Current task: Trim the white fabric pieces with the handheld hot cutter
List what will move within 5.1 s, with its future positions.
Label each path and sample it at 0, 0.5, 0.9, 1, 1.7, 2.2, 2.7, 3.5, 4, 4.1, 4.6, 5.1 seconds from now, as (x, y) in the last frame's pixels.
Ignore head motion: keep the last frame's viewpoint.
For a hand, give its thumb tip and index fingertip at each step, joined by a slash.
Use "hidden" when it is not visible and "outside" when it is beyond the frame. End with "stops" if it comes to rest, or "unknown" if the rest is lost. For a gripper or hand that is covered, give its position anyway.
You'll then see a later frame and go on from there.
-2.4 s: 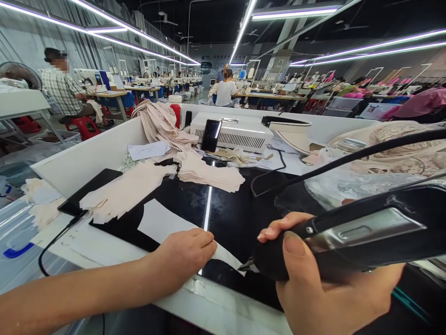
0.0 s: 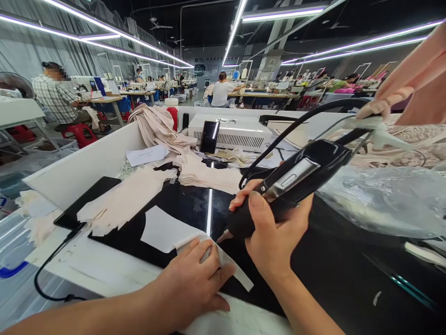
black handheld hot cutter: (289, 186) (274, 183) (323, 181) (339, 198) (375, 224) (367, 230) (353, 234) (345, 207) (339, 200) (339, 198) (337, 212) (334, 217)
white fabric piece: (187, 238) (186, 237) (199, 255) (196, 250) (216, 258) (206, 248) (203, 243) (204, 245) (204, 241) (203, 240) (217, 262) (223, 262)
left hand: (231, 310)/(229, 264) (229, 310)/(232, 264) (193, 247)/(213, 251) (186, 240)/(203, 247) (209, 252)/(207, 256) (233, 274)/(234, 287) (235, 273)/(237, 271) (230, 271)/(235, 271) (230, 276)/(237, 270) (231, 275)/(238, 270) (242, 310)/(242, 283) (232, 290)/(227, 270)
right hand: (243, 184)/(267, 187) (232, 186)/(259, 185) (260, 186)/(289, 188) (269, 197)/(298, 199) (296, 216)/(356, 185) (290, 222)/(348, 193) (291, 224)/(349, 190) (285, 205)/(329, 180) (272, 200)/(310, 193) (272, 197)/(309, 193) (269, 206)/(312, 186) (271, 212)/(319, 185)

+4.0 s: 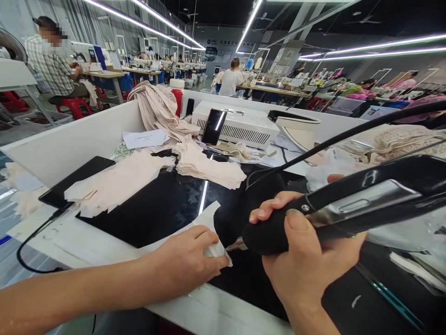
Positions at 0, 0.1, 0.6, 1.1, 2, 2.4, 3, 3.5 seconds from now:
black handheld hot cutter: (352, 207) (353, 205) (349, 220) (346, 226) (335, 219) (334, 210) (339, 226) (336, 230)
white fabric piece: (195, 231) (195, 230) (206, 251) (211, 252) (213, 258) (213, 263) (191, 284) (190, 279)
left hand: (217, 265)/(224, 260) (218, 264)/(226, 260) (224, 296)/(227, 273) (217, 278)/(214, 259) (221, 286)/(219, 265) (226, 312)/(221, 268) (207, 243)/(211, 246) (206, 263)/(212, 249)
right hand: (275, 199)/(317, 196) (276, 196)/(317, 196) (271, 205)/(323, 189) (273, 212)/(331, 189) (268, 204)/(333, 186) (260, 203)/(323, 178) (266, 210)/(324, 186) (270, 212)/(324, 190)

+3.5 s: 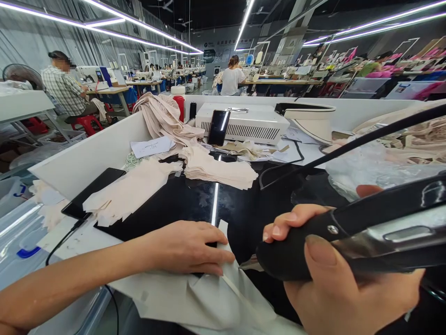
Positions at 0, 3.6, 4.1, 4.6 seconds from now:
black handheld hot cutter: (376, 235) (383, 161) stops
white fabric piece: (209, 293) (204, 231) (220, 169) (217, 169)
left hand: (225, 275)/(230, 259) (199, 194)/(198, 206) (205, 141)/(202, 143) (204, 154)/(199, 155)
right hand: (291, 219)/(354, 189) (206, 197)/(209, 213) unknown

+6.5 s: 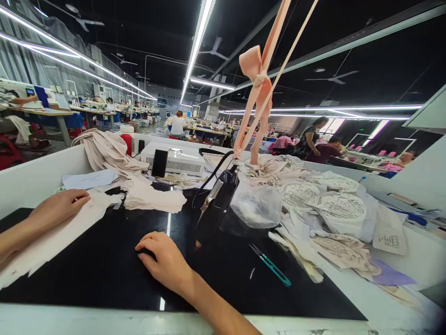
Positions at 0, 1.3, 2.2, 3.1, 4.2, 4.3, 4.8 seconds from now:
white fabric piece: (56, 233) (72, 227) (133, 259) (136, 270) (128, 264) (127, 264) (135, 272)
left hand: (87, 193)/(87, 199) (102, 199)/(97, 194) (136, 226)/(133, 234) (154, 241)/(148, 263) (148, 232)/(126, 248) (148, 232)/(126, 247) (153, 234)/(150, 240)
right hand: (135, 258)/(130, 253) (148, 245)/(142, 245) (152, 230)/(140, 236) (145, 238)/(147, 227) (119, 292)/(136, 276) (118, 291)/(137, 277) (151, 284)/(163, 283)

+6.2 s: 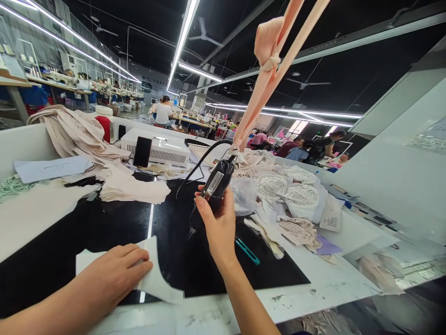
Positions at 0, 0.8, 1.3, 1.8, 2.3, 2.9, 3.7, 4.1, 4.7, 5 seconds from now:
black handheld hot cutter: (215, 188) (196, 189) (195, 186) (185, 183) (184, 182) (188, 189) (185, 185) stops
left hand: (128, 266)/(149, 273) (142, 271)/(160, 270) (154, 273)/(161, 275) (158, 262)/(161, 260) (161, 262)/(162, 260) (155, 264)/(162, 262) (155, 265)/(161, 263) (158, 266)/(162, 262) (156, 266)/(162, 264) (156, 264)/(159, 265)
right hand: (194, 193)/(208, 182) (173, 192)/(189, 193) (184, 187)/(200, 190) (177, 187)/(190, 186) (179, 188)/(192, 183) (177, 189)/(186, 191) (178, 188)/(190, 189) (179, 187)/(193, 185) (179, 187)/(189, 185) (178, 188)/(188, 187)

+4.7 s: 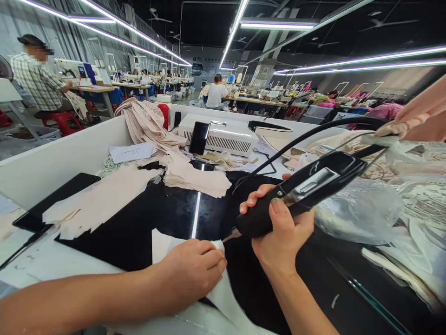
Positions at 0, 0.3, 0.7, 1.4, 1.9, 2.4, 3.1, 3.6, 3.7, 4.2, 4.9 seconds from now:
black handheld hot cutter: (301, 192) (301, 192) (301, 191) (311, 193) (306, 193) (303, 193) (295, 195) (280, 201) (278, 200) (296, 197) (310, 208)
white fabric piece: (195, 266) (195, 266) (195, 267) (195, 267) (194, 267) (195, 268) (195, 268) (186, 271) (183, 271) (182, 268) (185, 250)
left hand: (215, 267)/(222, 267) (216, 266)/(218, 268) (215, 266)/(213, 272) (214, 267)/(213, 269) (213, 264)/(213, 268) (212, 265)/(213, 267) (213, 265)/(215, 265) (209, 266)/(219, 265) (206, 266)/(220, 266) (209, 268)/(221, 263) (199, 242)/(207, 231)
right hand: (266, 190)/(276, 187) (264, 191)/(274, 190) (262, 192)/(273, 190) (268, 191)/(280, 187) (263, 193)/(278, 186) (262, 192)/(275, 190) (251, 195)/(272, 184) (247, 196)/(265, 195) (245, 196)/(260, 198) (242, 201)/(274, 198) (254, 212)/(278, 208)

